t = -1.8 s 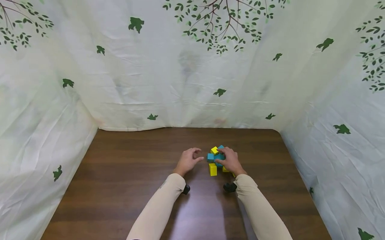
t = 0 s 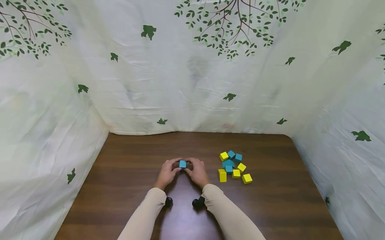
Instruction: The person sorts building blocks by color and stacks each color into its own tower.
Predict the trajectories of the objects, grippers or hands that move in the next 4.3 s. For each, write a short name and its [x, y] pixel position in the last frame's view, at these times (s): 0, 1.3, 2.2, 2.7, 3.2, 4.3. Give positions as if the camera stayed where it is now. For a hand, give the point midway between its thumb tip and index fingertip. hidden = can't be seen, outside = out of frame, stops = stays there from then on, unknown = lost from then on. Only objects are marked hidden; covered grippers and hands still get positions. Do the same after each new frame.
blue cube: [182, 165] [170, 170] stops
left hand: [176, 164] [164, 171] stops
right hand: [179, 165] [170, 171] [215, 165] [224, 168] stops

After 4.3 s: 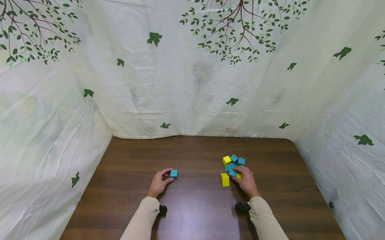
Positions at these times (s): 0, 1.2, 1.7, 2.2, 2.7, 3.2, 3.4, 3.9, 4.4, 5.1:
blue cube: [232, 173] [210, 170] [194, 172] [185, 174] [181, 174] stops
right hand: [227, 173] [204, 170] [188, 171] [180, 173] [175, 174] [175, 173] [175, 173] [177, 174] [195, 163] [232, 154]

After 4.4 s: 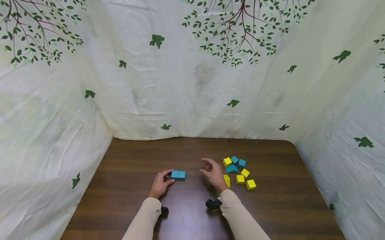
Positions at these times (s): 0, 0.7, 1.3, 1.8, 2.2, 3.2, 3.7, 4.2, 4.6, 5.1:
blue cube: [242, 163] [242, 163] [242, 163] [242, 163] [242, 163] [235, 157] [216, 158] [196, 162] [186, 164] [177, 169]
right hand: [196, 164] [233, 155] [236, 163] [237, 164] [237, 163] [230, 157] [211, 159] [192, 162] [181, 165] [173, 169]

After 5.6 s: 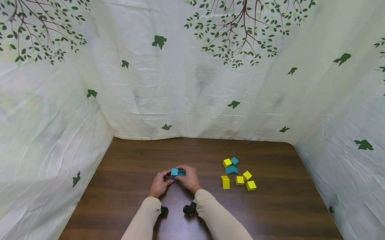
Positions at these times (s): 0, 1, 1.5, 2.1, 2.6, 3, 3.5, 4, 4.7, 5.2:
blue cube: [235, 161] [235, 161] [235, 161] [235, 161] [235, 161] [235, 161] [235, 161] [236, 161] [230, 159] [214, 167]
right hand: [170, 172] [170, 173] [189, 166] [228, 157] [231, 159] [229, 160] [229, 161] [230, 161] [224, 158] [208, 167]

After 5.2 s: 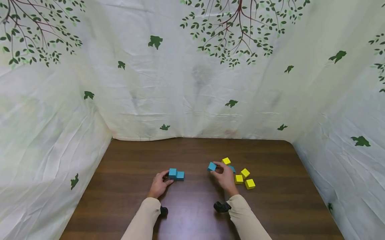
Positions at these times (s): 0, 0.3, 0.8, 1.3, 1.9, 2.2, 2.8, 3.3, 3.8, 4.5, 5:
blue cube: [212, 167] [201, 169] [187, 171] [181, 172] stops
right hand: [206, 167] [196, 170] [182, 171] [176, 172] [175, 172] [175, 172] [190, 167] [218, 162] [225, 165] [222, 166] [225, 170]

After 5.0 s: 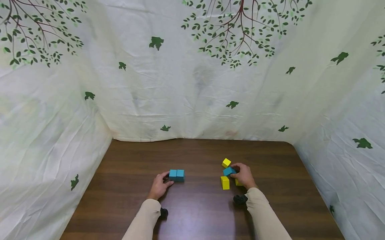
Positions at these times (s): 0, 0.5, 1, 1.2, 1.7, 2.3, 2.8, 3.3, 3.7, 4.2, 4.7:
blue triangular block: [229, 171] [227, 171] [227, 171] [226, 168] [213, 169] [193, 168] [181, 170] [175, 172] stops
right hand: [225, 171] [225, 172] [224, 171] [223, 169] [211, 169] [191, 169] [179, 170] [174, 171] stops

